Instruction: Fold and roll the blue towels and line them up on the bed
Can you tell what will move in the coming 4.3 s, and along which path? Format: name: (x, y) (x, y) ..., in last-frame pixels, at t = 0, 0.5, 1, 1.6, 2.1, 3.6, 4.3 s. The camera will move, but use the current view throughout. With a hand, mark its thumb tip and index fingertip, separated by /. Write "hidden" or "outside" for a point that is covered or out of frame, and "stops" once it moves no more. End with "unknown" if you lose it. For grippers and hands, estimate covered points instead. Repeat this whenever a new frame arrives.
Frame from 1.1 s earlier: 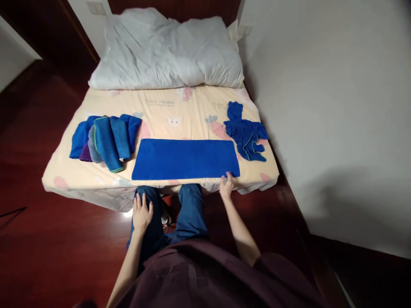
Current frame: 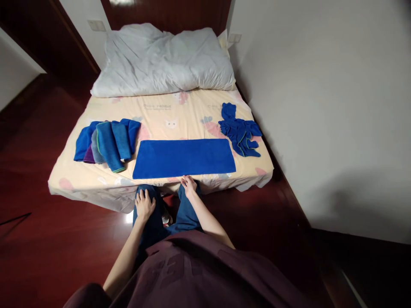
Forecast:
blue towel: (184, 157) (184, 157) (184, 160) (185, 158) (188, 153) (173, 172) (167, 124)
left hand: (153, 196)/(149, 189) (182, 141)/(184, 140) (187, 141)/(186, 139) (185, 135)/(186, 134) (183, 126)/(185, 125) (121, 146)/(124, 140) (133, 110)/(126, 102)

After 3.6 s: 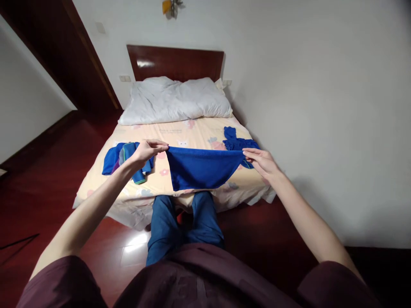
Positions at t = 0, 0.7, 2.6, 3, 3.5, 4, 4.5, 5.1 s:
blue towel: (203, 167) (192, 138) (190, 174) (192, 175) (191, 175) (191, 174) (190, 170) (190, 170)
left hand: (169, 147)/(167, 146) (168, 129)/(161, 124) (176, 154)/(174, 156) (177, 153)/(176, 154) (177, 156)/(177, 155) (175, 155)/(175, 155) (184, 157)/(180, 152) (188, 171)/(187, 165)
right hand: (242, 153)/(242, 150) (216, 133)/(219, 132) (202, 156)/(204, 158) (205, 155)/(206, 157) (204, 156)/(204, 155) (202, 154)/(203, 154) (195, 156)/(196, 151) (197, 167)/(198, 161)

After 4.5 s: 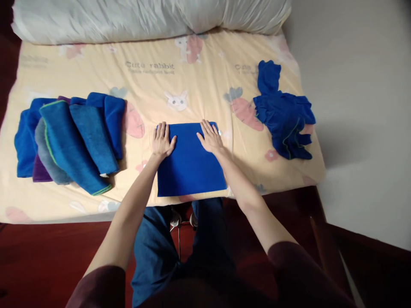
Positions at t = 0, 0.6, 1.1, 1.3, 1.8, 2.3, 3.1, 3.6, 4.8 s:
blue towel: (190, 160) (190, 160) (190, 160) (190, 160) (190, 160) (190, 160) (187, 160) (187, 169) (188, 168)
left hand: (177, 137)/(170, 125) (186, 172)/(182, 157) (159, 218)/(160, 199) (155, 231)/(157, 215) (155, 231)/(159, 225) (152, 209)/(155, 199) (167, 199)/(172, 188) (160, 210)/(168, 202) (157, 200)/(159, 195)
right hand: (198, 134)/(199, 123) (201, 161)/(203, 147) (216, 201)/(216, 185) (216, 222)/(211, 208) (220, 223)/(217, 214) (227, 202)/(224, 192) (217, 190)/(207, 183) (221, 200)/(212, 195) unknown

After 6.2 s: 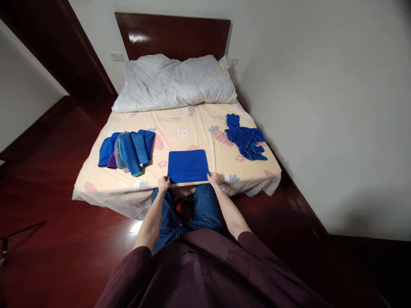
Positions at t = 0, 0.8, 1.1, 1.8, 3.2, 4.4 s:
left hand: (169, 177)/(169, 180) (172, 184)/(174, 176) (174, 185)/(176, 175) (167, 187)/(174, 181) (164, 185)/(166, 181) (165, 184)/(167, 182)
right hand: (208, 175)/(209, 176) (207, 182)/(205, 172) (204, 182)/(202, 173) (208, 183)/(202, 180) (209, 186)/(207, 179) (209, 182)/(207, 182)

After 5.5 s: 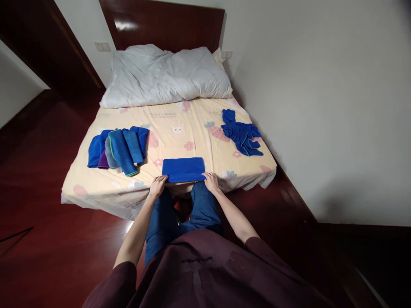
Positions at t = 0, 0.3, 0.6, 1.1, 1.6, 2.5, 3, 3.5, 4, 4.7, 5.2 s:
left hand: (163, 184)/(170, 177) (161, 183)/(167, 175) (163, 179)/(165, 174) (162, 176)/(161, 173) (162, 175)/(160, 172) (167, 178)/(172, 169) (163, 182)/(170, 175) (164, 175)/(163, 169) (162, 173)/(162, 168) (161, 172)/(162, 166) (180, 173)/(180, 164)
right hand: (207, 179)/(200, 174) (207, 179)/(201, 173) (204, 175)/(202, 171) (204, 172)/(205, 169) (207, 172)/(208, 169) (203, 175)/(198, 168) (206, 177)/(198, 172) (204, 173)/(202, 169) (203, 171)/(203, 168) (203, 170)/(204, 165) (190, 171)/(188, 163)

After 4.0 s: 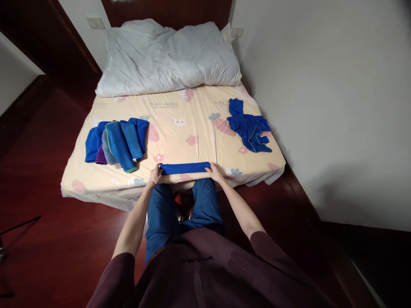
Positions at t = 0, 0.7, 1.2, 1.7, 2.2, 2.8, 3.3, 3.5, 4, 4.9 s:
blue towel: (185, 168) (185, 168) (185, 166) (185, 169) (186, 167) (170, 162) (107, 163) (101, 160) (110, 160) (110, 151)
left hand: (162, 170)/(162, 164) (162, 169)/(162, 162) (181, 171)/(181, 161) (166, 178)/(161, 171) (170, 165)/(169, 169) (156, 154)/(155, 153) (83, 156)/(86, 154) (76, 153)/(77, 153) (92, 152)/(91, 153) (80, 163)/(60, 155)
right hand: (206, 168)/(206, 165) (206, 167)/(207, 161) (192, 169)/(189, 160) (206, 166)/(203, 160) (203, 172)/(199, 163) (180, 176)/(181, 172) (111, 182)/(114, 173) (103, 178)/(108, 168) (110, 175)/(114, 167) (134, 181)/(143, 169)

